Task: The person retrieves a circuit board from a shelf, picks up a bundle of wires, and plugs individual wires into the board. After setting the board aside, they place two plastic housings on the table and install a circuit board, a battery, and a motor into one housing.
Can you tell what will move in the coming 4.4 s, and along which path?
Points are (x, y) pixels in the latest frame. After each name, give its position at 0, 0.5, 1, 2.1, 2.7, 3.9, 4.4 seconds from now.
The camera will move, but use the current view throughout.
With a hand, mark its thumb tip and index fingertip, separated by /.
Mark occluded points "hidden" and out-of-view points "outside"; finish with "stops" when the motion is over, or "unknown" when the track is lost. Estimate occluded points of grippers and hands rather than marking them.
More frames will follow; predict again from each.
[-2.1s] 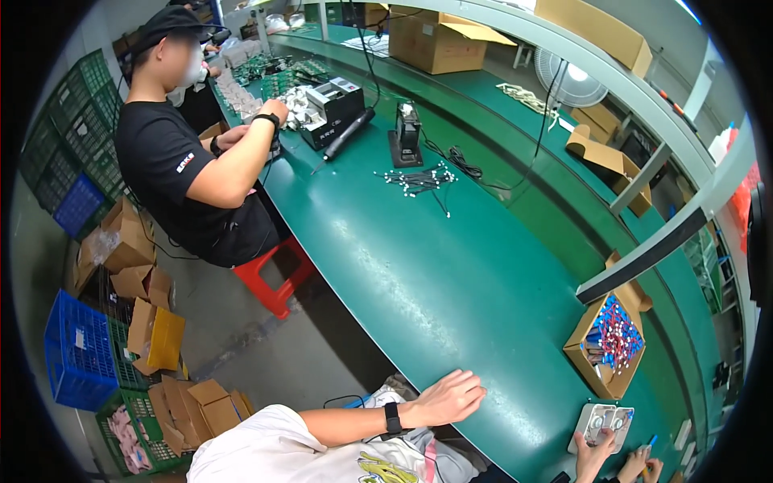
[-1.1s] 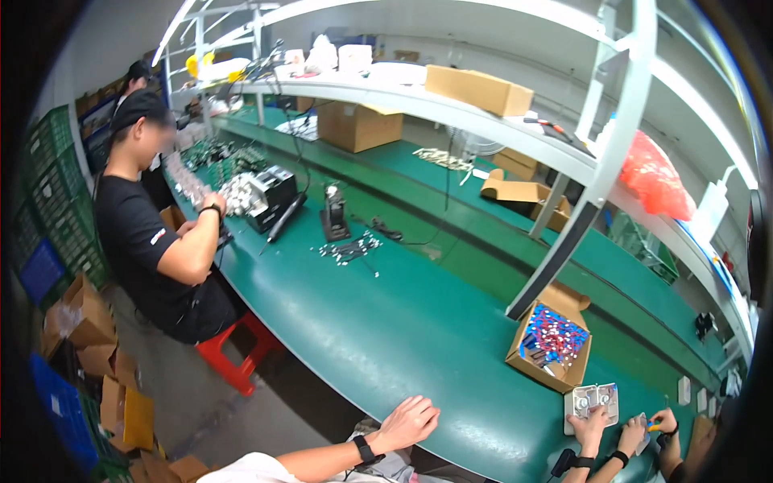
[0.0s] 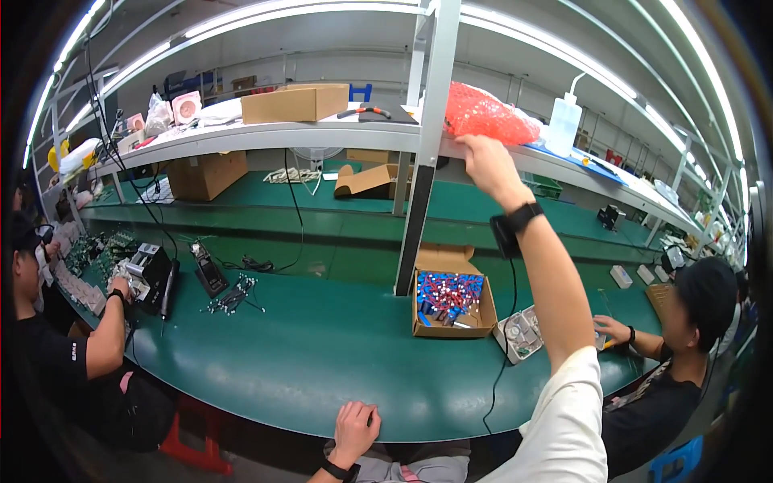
green circuit board panel: hidden hidden hidden (496, 100) (483, 92) (492, 150) (424, 437)
red bubble wrap bag: (487, 117) (488, 94) (481, 94) (521, 105) stops
left hand: (375, 411)/(375, 409) (378, 416)/(374, 413) (377, 415)/(373, 413) (375, 416)/(372, 413) (377, 416)/(372, 415) (369, 411)/(368, 410) (319, 402)/(320, 396)
right hand: (473, 149)/(462, 138) (475, 120)/(460, 109) (478, 127)/(462, 120) (511, 100)/(518, 104) (502, 94)/(512, 87) (558, 177)/(555, 164) (456, 427)/(450, 419)

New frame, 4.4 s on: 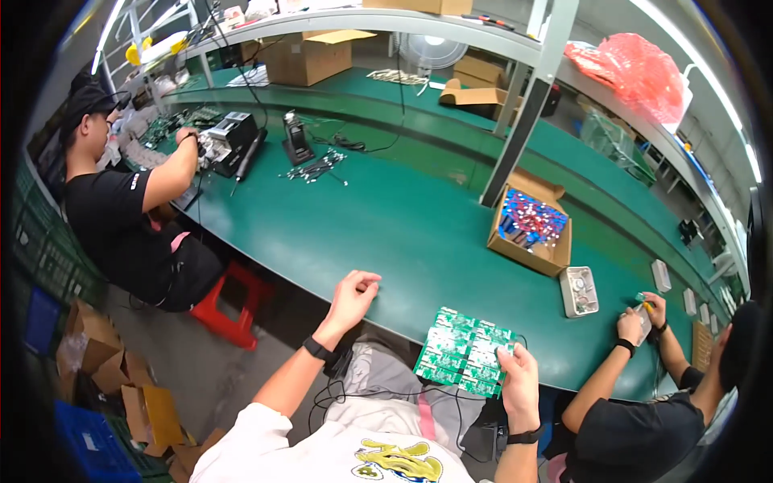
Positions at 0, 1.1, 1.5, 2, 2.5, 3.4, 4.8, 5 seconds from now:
green circuit board panel: (465, 351) (462, 318) (469, 318) (471, 323) (451, 320) stops
bundle of black wires with white connectors: (315, 168) (315, 168) (315, 168) (315, 168) (315, 168) (316, 165) (344, 175) (343, 179)
left hand: (375, 283)/(378, 279) (436, 306)/(441, 297) (450, 295)/(454, 286) (448, 303)/(450, 295) (322, 172)/(313, 173) (312, 177)/(306, 160) (361, 161)/(354, 172) (363, 164)/(352, 178)
right hand: (499, 352)/(496, 342) (488, 326)/(487, 319) (490, 339)/(488, 333) (499, 338)/(501, 329) (480, 330)/(483, 320) (478, 335)/(482, 327) (482, 332)/(487, 320) (483, 333)/(488, 320)

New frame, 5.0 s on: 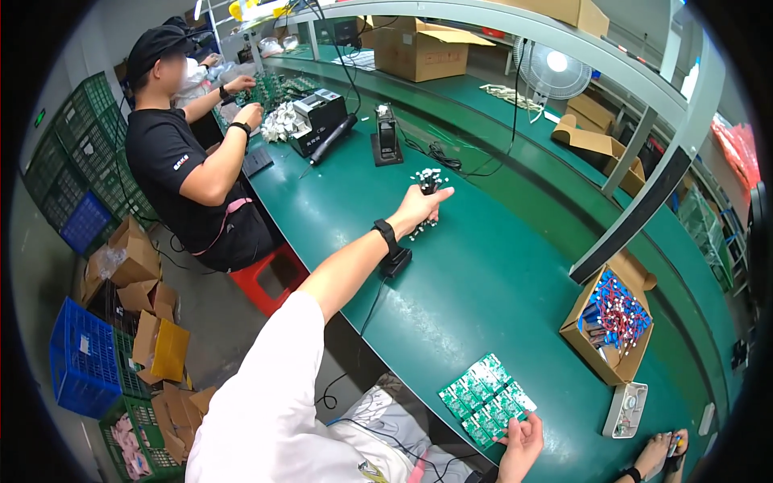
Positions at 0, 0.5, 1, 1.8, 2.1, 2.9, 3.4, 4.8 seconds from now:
green circuit board panel: (488, 401) (488, 400) (502, 385) stops
bundle of black wires with white connectors: (426, 199) (439, 206) (529, 325) (517, 337) (518, 350) (504, 390) (506, 387) (529, 372)
left hand: (453, 188)/(437, 202) (456, 187)/(438, 209) (541, 296)/(523, 328) (543, 327)/(554, 356) (542, 355)/(558, 374) (503, 396)/(537, 396) (499, 397)/(533, 396) (502, 402)/(539, 391)
right hand: (512, 424)/(524, 411) (513, 422)/(522, 413) (524, 413)/(539, 398) (520, 395)/(532, 380) (526, 401)/(536, 390) (500, 410)/(535, 386) (500, 409)/(535, 385) (505, 385)/(517, 376)

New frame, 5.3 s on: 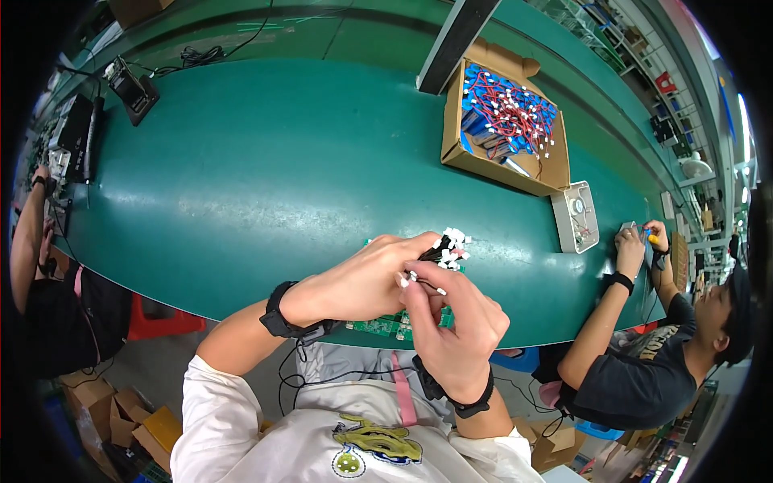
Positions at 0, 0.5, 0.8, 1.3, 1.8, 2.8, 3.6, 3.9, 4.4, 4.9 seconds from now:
bundle of black wires with white connectors: (435, 256) (427, 255) (420, 251) (392, 234) (379, 229) (395, 251) (408, 261) (410, 264) stops
left hand: (421, 293)/(455, 256) (421, 311)/(451, 265) (439, 346)/(465, 283) (439, 262)/(463, 255) (423, 252)/(431, 275) (446, 273)/(417, 286) (440, 274)/(415, 274) (419, 286)/(432, 274) (434, 283)/(437, 264) (430, 275)/(430, 262)
right hand: (408, 279)/(415, 269) (442, 300)/(452, 293) (472, 316)/(477, 309) (562, 281)/(573, 279) (419, 310)/(432, 304) (422, 304)/(435, 287) (410, 283)/(420, 268) (414, 283)/(427, 273) (407, 291)/(422, 279) (407, 295)/(426, 271)

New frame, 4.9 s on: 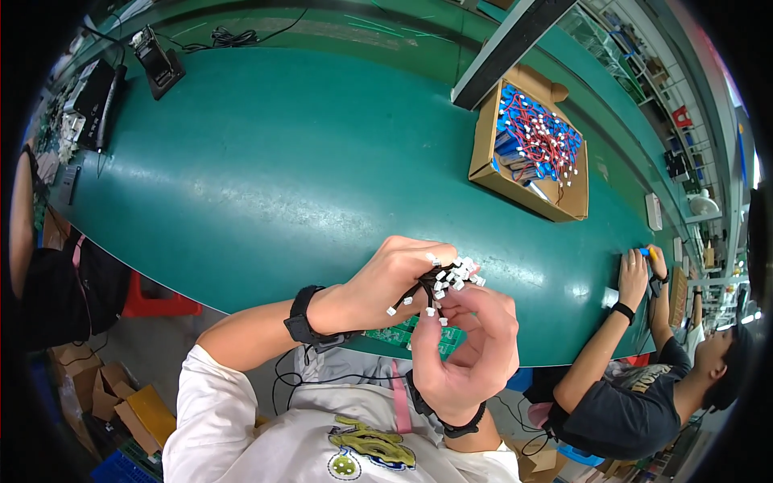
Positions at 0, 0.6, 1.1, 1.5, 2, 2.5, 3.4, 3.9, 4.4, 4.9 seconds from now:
bundle of black wires with white connectors: (437, 280) (441, 296) (442, 296) (445, 292) (444, 277) (445, 258) (434, 292) (416, 316) (412, 308) (421, 294)
left hand: (451, 289)/(454, 278) (462, 282)/(431, 279) (466, 279)/(420, 275) (462, 282)/(432, 276) (426, 290)/(454, 270) (449, 289)/(458, 273) (452, 308)/(454, 297) (433, 339)/(456, 318) (446, 326)/(456, 312) (442, 307)/(464, 293)
right hand: (430, 308)/(458, 288) (417, 318)/(461, 308) (424, 315)/(456, 306) (433, 312)/(458, 304) (432, 303)/(459, 283) (467, 289)/(483, 279) (467, 326)/(492, 309) (454, 337)/(465, 321) (458, 329)/(468, 316) (464, 319)/(475, 303)

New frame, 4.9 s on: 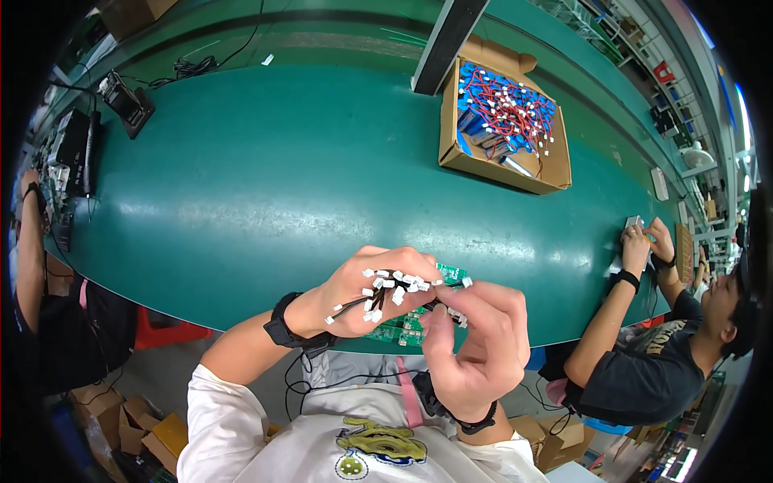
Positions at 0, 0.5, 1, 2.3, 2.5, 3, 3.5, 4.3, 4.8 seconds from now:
bundle of black wires with white connectors: (393, 290) (412, 268) (423, 262) (399, 224) (384, 214) (326, 181) (361, 205) (375, 216) (389, 225)
single black wire with white connectors: hidden hidden hidden hidden hidden hidden hidden (441, 252) (489, 267)
left hand: (417, 300)/(437, 283) (423, 294)/(441, 275) (418, 281)/(437, 273) (413, 230)/(422, 254) (406, 206)/(414, 236) (320, 147)/(336, 167) (375, 174)/(385, 218) (403, 173)/(404, 224) (435, 269)/(432, 262)
right hand: (441, 309)/(445, 293) (434, 296)/(447, 281) (439, 291)/(446, 278) (433, 284)/(440, 270) (435, 281)/(433, 267) (531, 296)/(534, 286) (425, 273)/(422, 262) (464, 290)/(473, 281) (539, 270)/(537, 256)

